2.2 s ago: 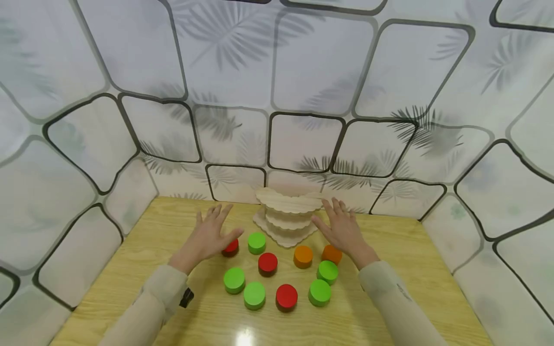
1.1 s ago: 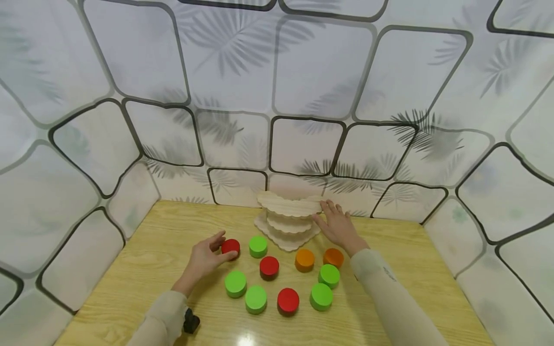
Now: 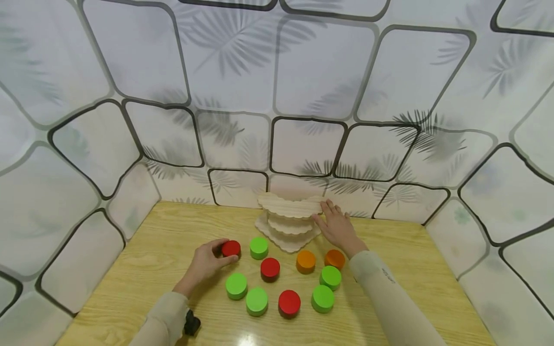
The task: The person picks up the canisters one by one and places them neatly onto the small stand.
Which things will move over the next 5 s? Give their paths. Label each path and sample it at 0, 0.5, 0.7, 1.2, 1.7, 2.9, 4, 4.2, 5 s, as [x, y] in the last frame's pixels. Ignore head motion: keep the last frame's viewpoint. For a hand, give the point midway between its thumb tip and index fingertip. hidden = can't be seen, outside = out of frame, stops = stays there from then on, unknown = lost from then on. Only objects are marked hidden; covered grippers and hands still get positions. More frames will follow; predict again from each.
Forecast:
red round canister: [231, 250] [232, 240] [235, 234] [248, 224] [259, 215] [289, 200] [309, 199] stops
left hand: [233, 248] [234, 237] [237, 232] [251, 222] [262, 215] [292, 200] [311, 197] stops

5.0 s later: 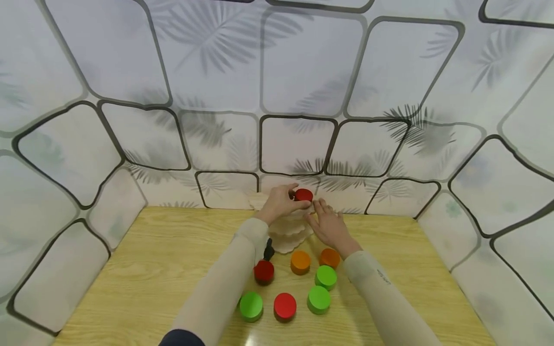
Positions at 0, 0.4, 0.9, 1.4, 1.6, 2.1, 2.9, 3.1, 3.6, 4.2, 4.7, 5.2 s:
green round canister: [252, 251] [252, 251] [252, 251] [252, 251] [252, 251] [252, 251] [251, 251] [250, 251] [250, 252] [249, 249] [248, 233] [252, 216]
left hand: [304, 193] [291, 191] [265, 201] [244, 221] [243, 227] [247, 240] [249, 246] [250, 247] [251, 249] [250, 247] [251, 232] [255, 215]

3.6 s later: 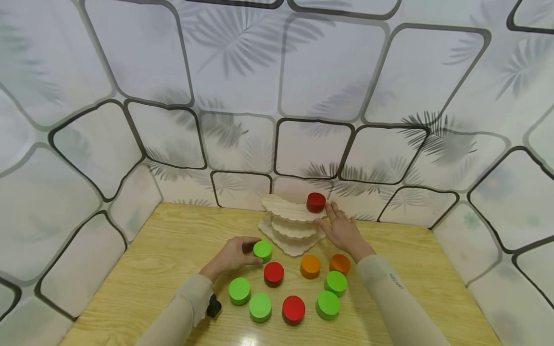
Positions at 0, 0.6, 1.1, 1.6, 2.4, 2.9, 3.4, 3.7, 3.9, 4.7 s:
green round canister: [262, 252] [261, 249] [261, 233] [266, 217] [282, 204] [291, 201] [299, 202] stops
left hand: [262, 250] [261, 248] [263, 232] [268, 216] [284, 204] [292, 201] [300, 204] stops

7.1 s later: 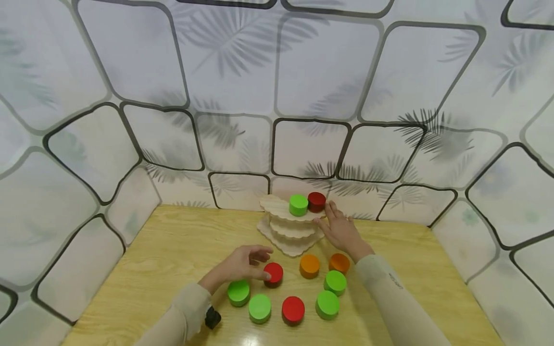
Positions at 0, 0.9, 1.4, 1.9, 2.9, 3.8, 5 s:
red round canister: [274, 275] [274, 274] [273, 274] [272, 271] [264, 225] [274, 209] [278, 205]
left hand: [272, 262] [272, 269] [272, 273] [271, 271] [265, 225] [277, 208] [278, 203]

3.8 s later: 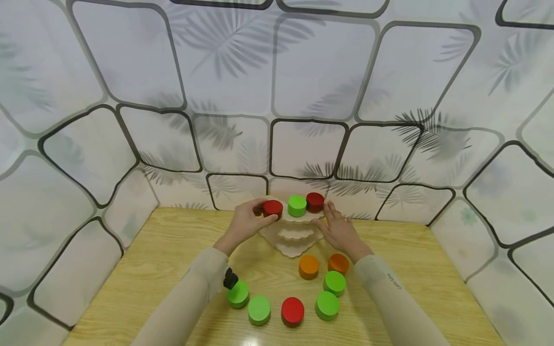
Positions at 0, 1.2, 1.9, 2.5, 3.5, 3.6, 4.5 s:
left hand: [276, 209] [276, 203] [279, 203] [278, 202] [256, 217] [254, 222] [245, 270]

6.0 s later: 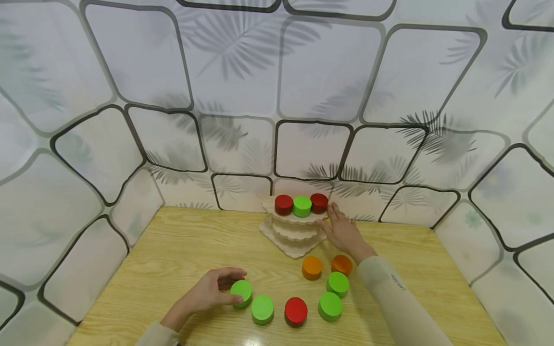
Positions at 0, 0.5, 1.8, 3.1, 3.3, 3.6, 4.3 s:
green round canister: [241, 293] [242, 293] [243, 274] [253, 223] [255, 221] [255, 214] [262, 203]
left hand: [244, 285] [244, 286] [246, 268] [256, 220] [257, 217] [257, 211] [263, 200]

